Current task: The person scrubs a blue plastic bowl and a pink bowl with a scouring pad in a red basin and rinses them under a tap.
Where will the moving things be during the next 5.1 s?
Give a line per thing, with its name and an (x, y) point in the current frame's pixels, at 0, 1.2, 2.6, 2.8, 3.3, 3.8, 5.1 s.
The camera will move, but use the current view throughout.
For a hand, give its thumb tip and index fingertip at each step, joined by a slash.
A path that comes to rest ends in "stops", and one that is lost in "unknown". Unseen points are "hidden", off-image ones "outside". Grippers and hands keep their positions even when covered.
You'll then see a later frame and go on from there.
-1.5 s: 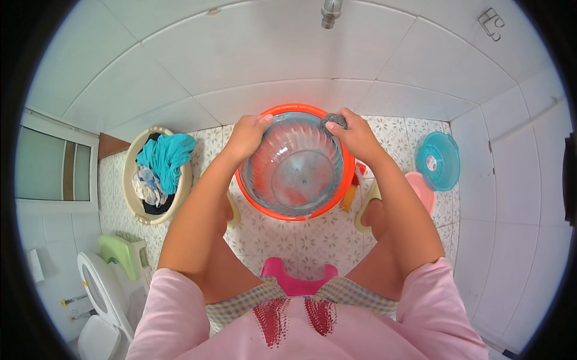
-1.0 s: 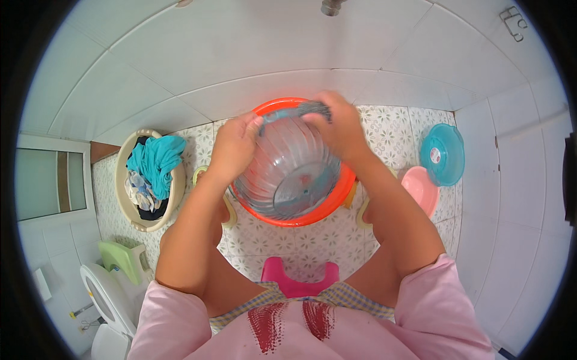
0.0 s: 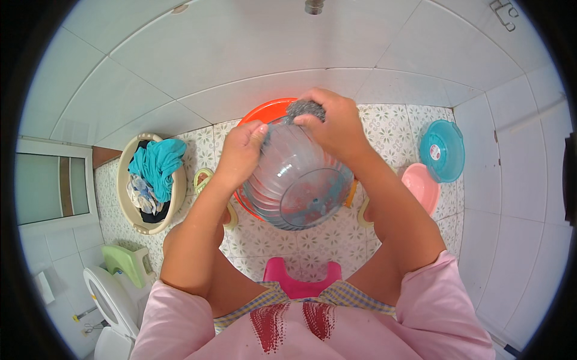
translucent blue ribbed bowl: (297, 175) (295, 165) (294, 164) (297, 176) (300, 177) (301, 189) (297, 171)
steel wool scouring pad: (306, 112) (338, 107) (331, 110) (303, 117) (314, 115) (312, 126) (323, 110)
left hand: (261, 125)/(260, 138) (257, 122)/(264, 135) (265, 123)/(262, 139) (277, 128)/(274, 144) (276, 130)/(272, 147) (287, 140)/(288, 153) (267, 125)/(269, 138)
right hand: (299, 116)/(303, 101) (331, 115)/(333, 101) (329, 118)/(328, 106) (304, 122)/(306, 106) (309, 125)/(309, 109) (311, 135)/(305, 121) (320, 119)/(322, 106)

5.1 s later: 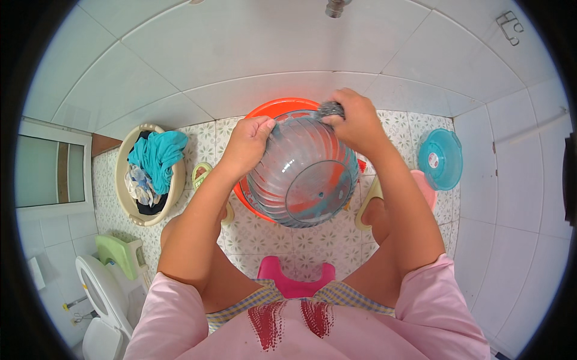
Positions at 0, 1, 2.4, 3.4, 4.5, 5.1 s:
translucent blue ribbed bowl: (300, 169) (298, 172) (300, 170) (302, 184) (295, 170) (305, 152)
steel wool scouring pad: (330, 111) (332, 115) (338, 114) (310, 124) (332, 116) (352, 98)
left hand: (273, 122)/(275, 135) (273, 124)/(271, 138) (277, 125)/(275, 137) (290, 131)/(288, 144) (274, 123)/(271, 137) (257, 122)/(265, 128)
right hand: (327, 119)/(330, 107) (326, 125)/(330, 111) (339, 117)/(348, 110) (308, 130)/(309, 114) (327, 124)/(331, 109) (341, 105)/(344, 94)

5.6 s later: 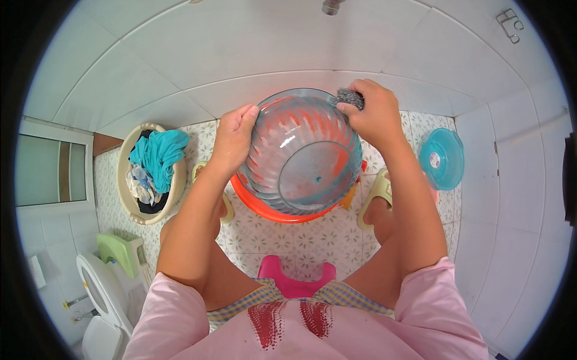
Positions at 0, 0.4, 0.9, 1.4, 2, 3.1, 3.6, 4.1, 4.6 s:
translucent blue ribbed bowl: (300, 152) (303, 157) (302, 164) (305, 175) (302, 163) (298, 152) (298, 158) (303, 166) (304, 165)
steel wool scouring pad: (350, 99) (353, 106) (332, 105) (311, 110) (338, 104) (345, 102) (323, 103) (316, 108) (331, 103)
left hand: (256, 107)/(259, 123) (268, 114)/(268, 130) (276, 117)/(271, 134) (283, 123)/(277, 140) (282, 121)/(275, 136) (267, 126)/(277, 131) (276, 118)/(277, 129) (281, 121)/(280, 136) (283, 122)/(281, 136)
right hand: (340, 107)/(350, 96) (343, 115)/(349, 104) (327, 113)/(331, 99) (313, 115)/(314, 99) (331, 113)/(333, 98) (331, 113)/(336, 100) (321, 106)/(327, 93) (313, 116)/(317, 101) (322, 112)/(327, 99)

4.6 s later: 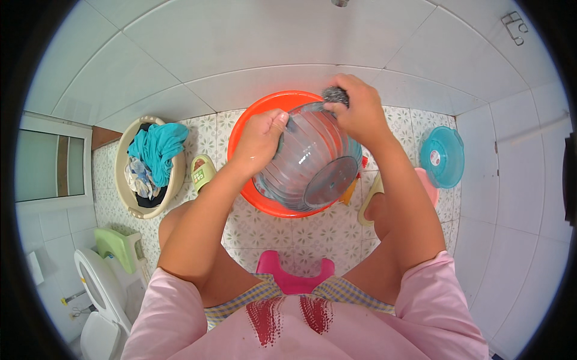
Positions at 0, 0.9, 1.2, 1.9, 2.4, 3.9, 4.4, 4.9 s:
translucent blue ribbed bowl: (307, 158) (303, 148) (303, 154) (293, 145) (283, 143) (273, 128) (287, 137) (305, 151)
steel wool scouring pad: (335, 96) (349, 92) (321, 98) (350, 86) (287, 146) (297, 119) (324, 110) hidden
left hand: (286, 115)/(283, 129) (270, 111)/(284, 113) (282, 112)/(293, 119) (286, 125)/(295, 118) (269, 161)/(295, 122) (257, 148)/(281, 104) (283, 147)/(291, 116) (320, 189)/(323, 172)
right hand: (326, 105)/(331, 92) (338, 105)/(345, 93) (317, 106)/(319, 91) (336, 87)/(343, 76) (287, 157)/(280, 140) (295, 126)/(297, 107) (324, 102)/(325, 100) (323, 151)/(335, 135)

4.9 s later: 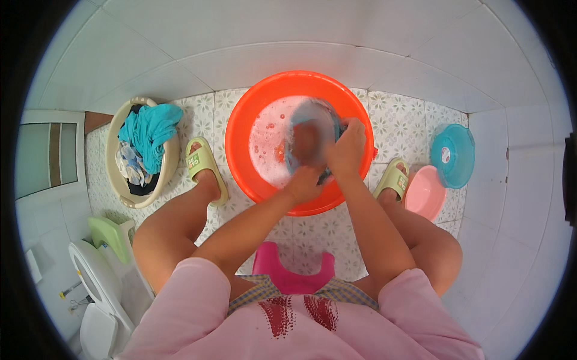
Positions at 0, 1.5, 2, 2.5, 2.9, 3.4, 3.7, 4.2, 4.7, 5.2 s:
translucent blue ribbed bowl: (312, 140) (294, 144) (292, 171) (280, 150) (288, 157) (294, 145) (284, 147) (302, 140) (296, 139) (282, 129)
steel wool scouring pad: hidden (317, 106) (298, 116) (282, 129) (292, 123) (321, 94) (285, 121) (330, 92) (316, 95) (269, 142)
left hand: (325, 183)/(330, 164) (293, 127)/(299, 113) (273, 97)/(290, 118) (259, 95)/(279, 123) (266, 101)/(283, 131) (268, 104)/(282, 127) (257, 99)/(273, 128) (276, 105)/(278, 138) (275, 109)/(287, 114) (255, 94)/(272, 101)
right hand: (333, 143)/(347, 125) (321, 103)/(326, 86) (289, 130)/(302, 94) (281, 131)/(287, 100) (291, 125)/(297, 93) (308, 106)/(318, 73) (283, 133)/(287, 92) (315, 99)/(321, 67) (307, 107)/(311, 76) (281, 144)/(272, 111)

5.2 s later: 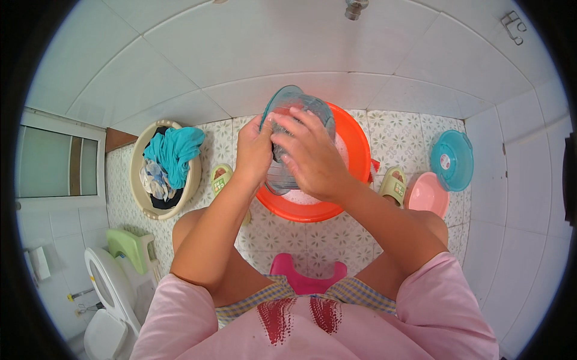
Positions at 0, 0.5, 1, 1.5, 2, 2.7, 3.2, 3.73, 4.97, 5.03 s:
translucent blue ribbed bowl: (293, 138) (292, 142) (300, 150) (293, 148) (294, 142) (314, 141) (307, 140) (313, 140) (305, 145) (308, 144)
steel wool scouring pad: (283, 144) (295, 130) (310, 109) (284, 140) (304, 128) (339, 99) (324, 111) (341, 102) (315, 120) (327, 115)
left hand: (272, 113)/(284, 118) (262, 109)/(274, 119) (281, 113)/(294, 116) (260, 104)/(288, 120) (276, 112)/(287, 115) (312, 138)/(308, 133) (317, 155)/(302, 136) (306, 146)/(307, 124) (296, 131)/(302, 128) (297, 131)/(303, 127)
right hand: (292, 146)/(285, 122) (297, 140)/(289, 113) (303, 120)/(301, 94) (284, 149)/(281, 123) (301, 134)/(300, 106) (334, 101)/(337, 83) (315, 118)/(320, 93) (332, 104)/(334, 91) (311, 121)/(321, 99) (316, 116)/(326, 95)

